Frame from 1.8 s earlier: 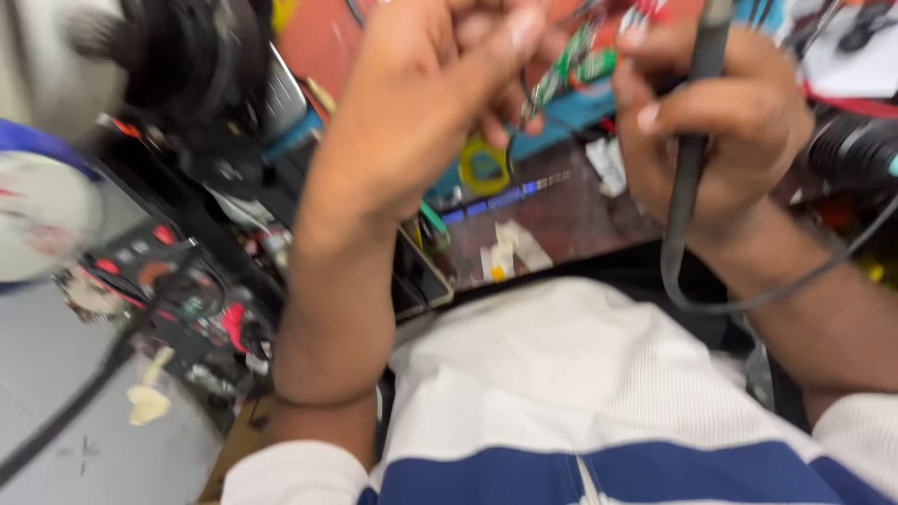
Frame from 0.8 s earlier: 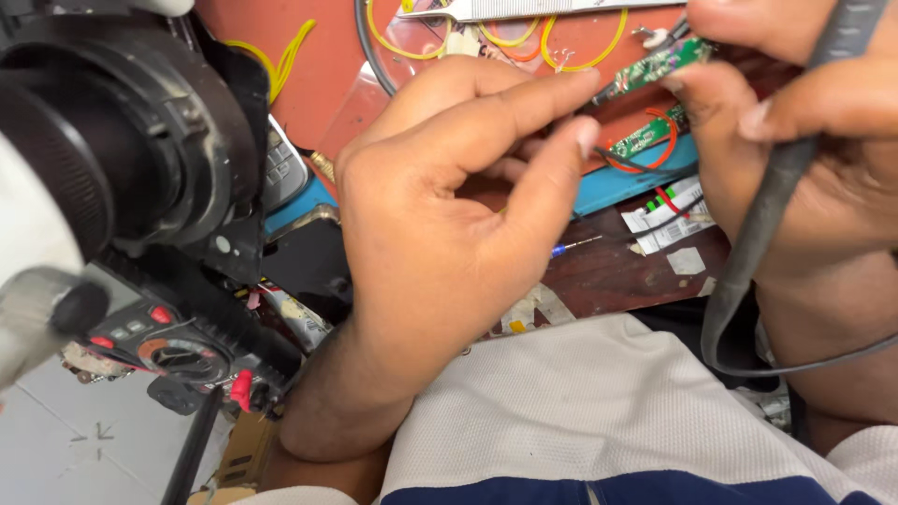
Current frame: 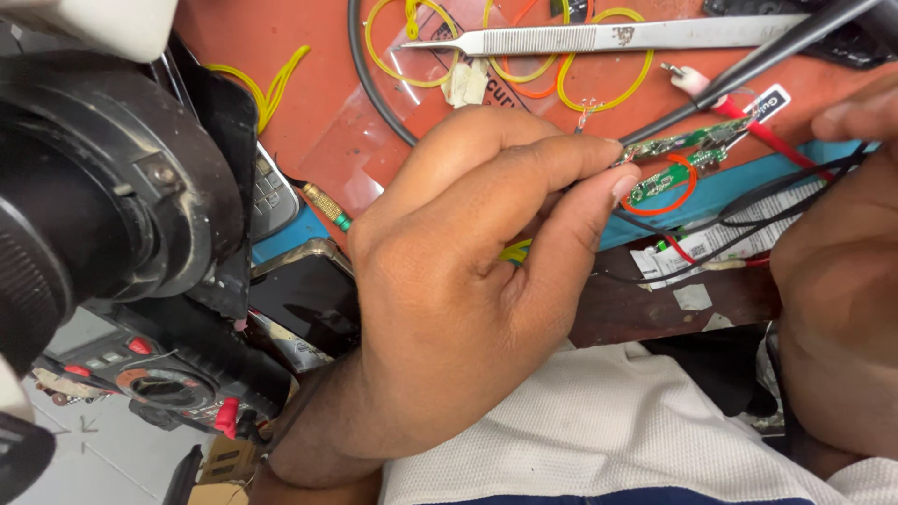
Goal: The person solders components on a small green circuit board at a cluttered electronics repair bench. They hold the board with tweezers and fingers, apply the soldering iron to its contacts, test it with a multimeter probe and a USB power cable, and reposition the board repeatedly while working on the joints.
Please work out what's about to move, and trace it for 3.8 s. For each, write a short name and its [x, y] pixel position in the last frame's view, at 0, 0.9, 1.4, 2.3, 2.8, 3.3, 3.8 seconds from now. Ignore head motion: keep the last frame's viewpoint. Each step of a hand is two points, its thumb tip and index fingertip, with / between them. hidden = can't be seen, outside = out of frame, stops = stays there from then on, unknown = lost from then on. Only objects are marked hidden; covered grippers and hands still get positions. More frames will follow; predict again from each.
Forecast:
soldering iron: [850, 221] [858, 244] [821, 266] [812, 262] [845, 266] [821, 267] [812, 264]
small green circuit board: [685, 140] [704, 151] [703, 153] [698, 150] stops
left hand: [614, 170]/[597, 163] [620, 193]/[621, 159] [620, 189]/[620, 153] [617, 190]/[618, 153] [603, 186]/[607, 162] [598, 179]/[606, 168] [604, 176]/[604, 169]
right hand: [724, 199]/[797, 184] [766, 258]/[835, 221] [763, 261]/[835, 226] [744, 251]/[812, 225] [767, 258]/[835, 213] [758, 258]/[834, 224] [745, 254]/[819, 224]

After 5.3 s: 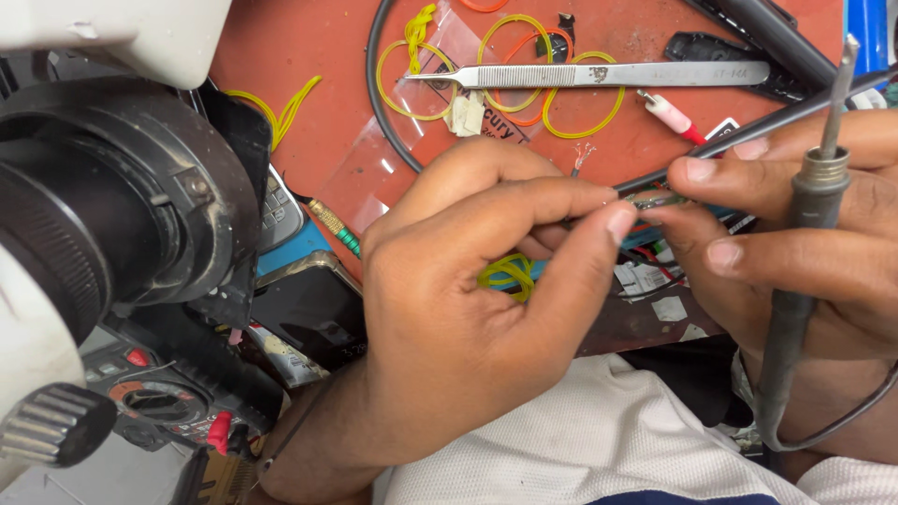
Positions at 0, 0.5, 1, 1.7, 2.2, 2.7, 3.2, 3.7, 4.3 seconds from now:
soldering iron: [814, 217] [831, 189] [835, 181] [839, 178] [834, 178] [833, 181] [857, 177] [861, 173] [894, 235]
small green circuit board: [654, 201] [656, 184] [663, 181] [680, 172] [670, 173] [671, 175] [687, 173] [690, 171] [673, 200]
thin black wire with stripped end: [577, 168] [561, 169] [568, 179] [641, 277] [664, 292] [661, 243] [636, 213] [636, 209] [667, 240]
left hand: [623, 214]/[609, 182] [590, 218]/[574, 199] [581, 214]/[545, 122] [633, 332]/[619, 260] [650, 344]/[647, 309] [641, 260]/[652, 206] [625, 247]/[606, 208] [625, 234]/[612, 193] [639, 248]/[634, 225]
right hand: [653, 216]/[723, 258] [673, 200]/[745, 221] [676, 191]/[750, 206] [683, 192]/[759, 207] [669, 193]/[757, 208] [673, 186]/[752, 209] [671, 196]/[772, 205] [679, 196]/[775, 200] [680, 214]/[795, 219]

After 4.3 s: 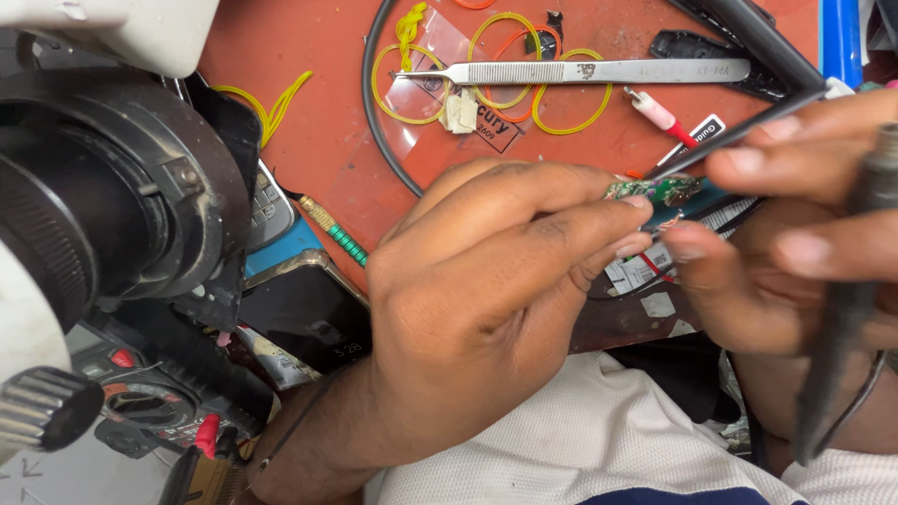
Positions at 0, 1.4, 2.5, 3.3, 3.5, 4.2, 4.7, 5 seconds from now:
soldering iron: [870, 224] [836, 266] [835, 235] [792, 218] [791, 208] [796, 190] [795, 194] [776, 213]
small green circuit board: [659, 189] [651, 192] [642, 208] [645, 209] [644, 200] [640, 182] [640, 183] [630, 197]
thin black wire with stripped end: [654, 229] [655, 225] [651, 244] [631, 225] [631, 226] [587, 195] [598, 203] [606, 221]
left hand: [626, 238]/[622, 214] [625, 237]/[620, 213] [661, 274]/[639, 237] [618, 243]/[606, 235] [618, 249]/[603, 231] [568, 216]/[574, 163] [572, 225]/[562, 212] [592, 246]/[571, 240]
right hand: [666, 208]/[776, 210] [664, 232]/[726, 266] [673, 232]/[778, 262] [607, 207]/[717, 252] [657, 225]/[741, 259] [650, 201]/[736, 230] [648, 199]/[731, 227] [638, 210]/[717, 240]

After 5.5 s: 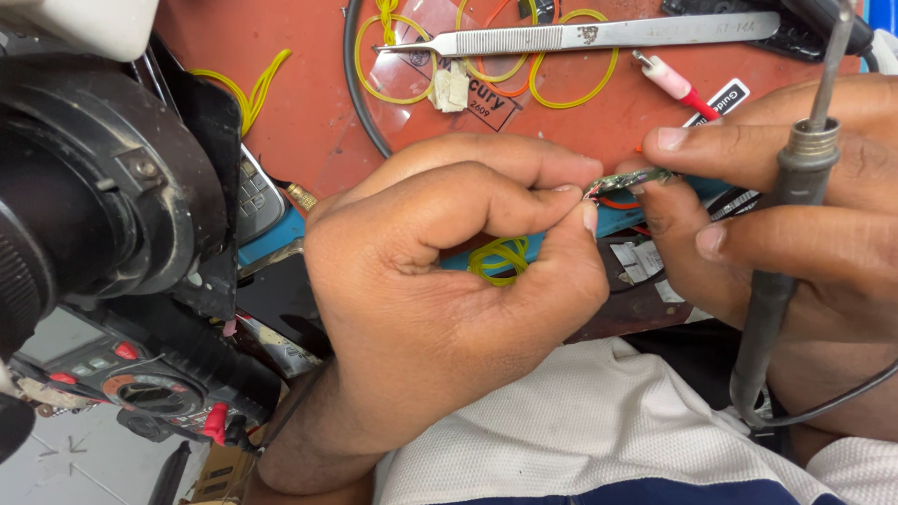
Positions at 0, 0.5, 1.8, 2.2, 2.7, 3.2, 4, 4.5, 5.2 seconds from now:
soldering iron: [797, 201] [786, 208] [817, 170] [820, 173] [819, 206] [810, 213] [801, 218] [852, 217] [859, 201]
small green circuit board: [629, 180] [624, 187] [652, 153] [653, 155] [646, 178] [646, 179] [643, 179] [656, 213] [669, 225]
thin black wire with stripped end: [585, 198] [581, 201] [600, 182] [606, 169] [608, 192] [611, 191] [610, 188] [637, 218] [660, 231]
left hand: [585, 222]/[546, 223] [584, 215]/[539, 223] [592, 217]/[578, 173] [582, 205]/[567, 179] [603, 230]/[569, 225] [608, 229]/[577, 221] [608, 231]/[570, 224] [633, 240]/[600, 232] [655, 265]/[633, 246]
right hand: [651, 192]/[728, 241] [641, 197]/[719, 248] [670, 178]/[738, 208] [659, 167]/[733, 202] [651, 196]/[740, 226] [647, 200]/[736, 232] [661, 208]/[737, 250] [626, 228]/[754, 235] [675, 229]/[795, 233]

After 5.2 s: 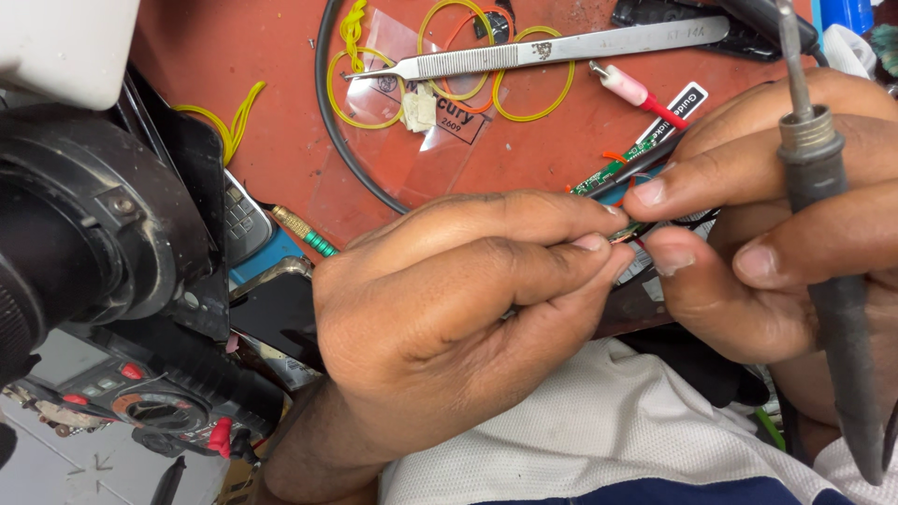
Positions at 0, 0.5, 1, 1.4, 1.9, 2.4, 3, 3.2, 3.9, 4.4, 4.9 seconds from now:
soldering iron: [819, 196] [811, 193] [826, 147] [837, 113] [806, 172] [766, 205] [760, 210] [759, 210] [760, 211] [770, 210] [821, 127]
small green circuit board: [634, 229] [624, 232] [628, 219] [605, 188] [610, 199] stops
thin black wire with stripped end: [619, 237] [615, 240] [601, 228] [556, 194] [570, 202] [572, 204] [574, 208] [573, 209] [575, 210] [572, 206] [569, 203]
left hand: [618, 270]/[591, 253] [617, 270]/[590, 254] [602, 248]/[568, 243] [554, 216]/[521, 218] [572, 217]/[535, 222] [570, 221]/[531, 229] [571, 225]/[535, 230] [572, 228]/[542, 224] [571, 228]/[541, 227] [571, 223]/[541, 222] [569, 220]/[532, 230]
right hand: [647, 231]/[759, 231] [645, 229]/[753, 231] [783, 241]/[797, 221] [807, 206]/[785, 186] [842, 204]/[779, 180] [820, 219]/[766, 199] [810, 222]/[752, 202] [809, 220]/[752, 203] [807, 228]/[754, 205] [813, 221]/[762, 197] [762, 251]/[777, 213]

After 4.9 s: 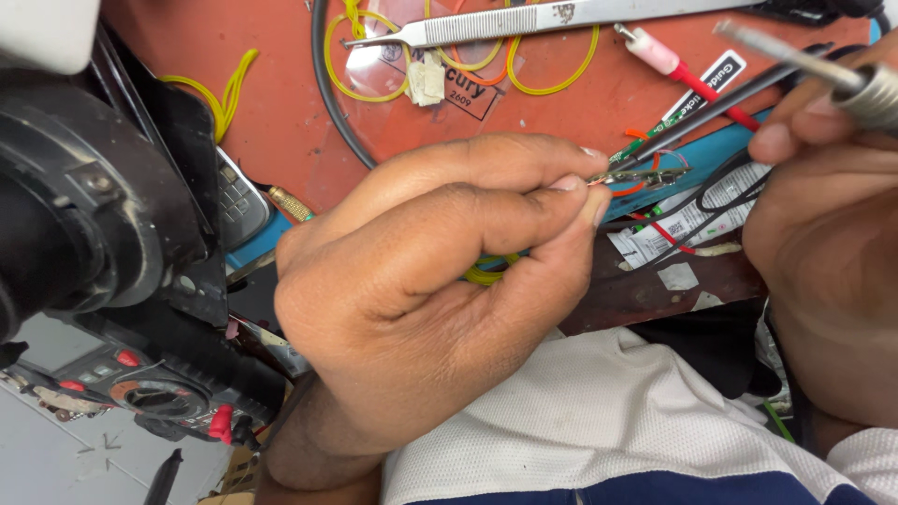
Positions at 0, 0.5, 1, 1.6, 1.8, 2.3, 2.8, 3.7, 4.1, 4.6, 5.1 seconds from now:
soldering iron: [873, 98] [811, 164] [867, 140] [869, 141] [873, 140] [864, 141] [845, 140] [831, 235] [825, 244] [855, 248] [880, 230]
small green circuit board: [643, 177] [620, 169] [646, 148] [646, 152] [647, 153] [648, 153] [645, 157] [646, 175] [643, 180] [671, 194] [686, 202]
thin black wire with stripped end: [593, 181] [575, 172] [593, 166] [628, 185] [614, 185] [601, 184] [596, 186] [622, 207] [627, 215] [643, 217] [665, 232]
left hand: [592, 201]/[551, 211] [569, 200]/[545, 202] [595, 183]/[555, 167] [615, 199]/[599, 195] [608, 203]/[575, 205] [586, 202]/[558, 191] [582, 201]/[554, 190] [600, 231]/[584, 232] [588, 238]/[590, 234] [600, 245]/[596, 241] [625, 266]/[618, 258]
right hand: [798, 237]/[814, 195] [605, 220]/[702, 222] [644, 188]/[755, 202] [633, 187]/[750, 199] [633, 184]/[752, 201] [631, 187]/[747, 202] [635, 189]/[738, 205] [629, 239]/[709, 274] [631, 241]/[700, 284] [647, 226]/[725, 285] [687, 235]/[773, 256]

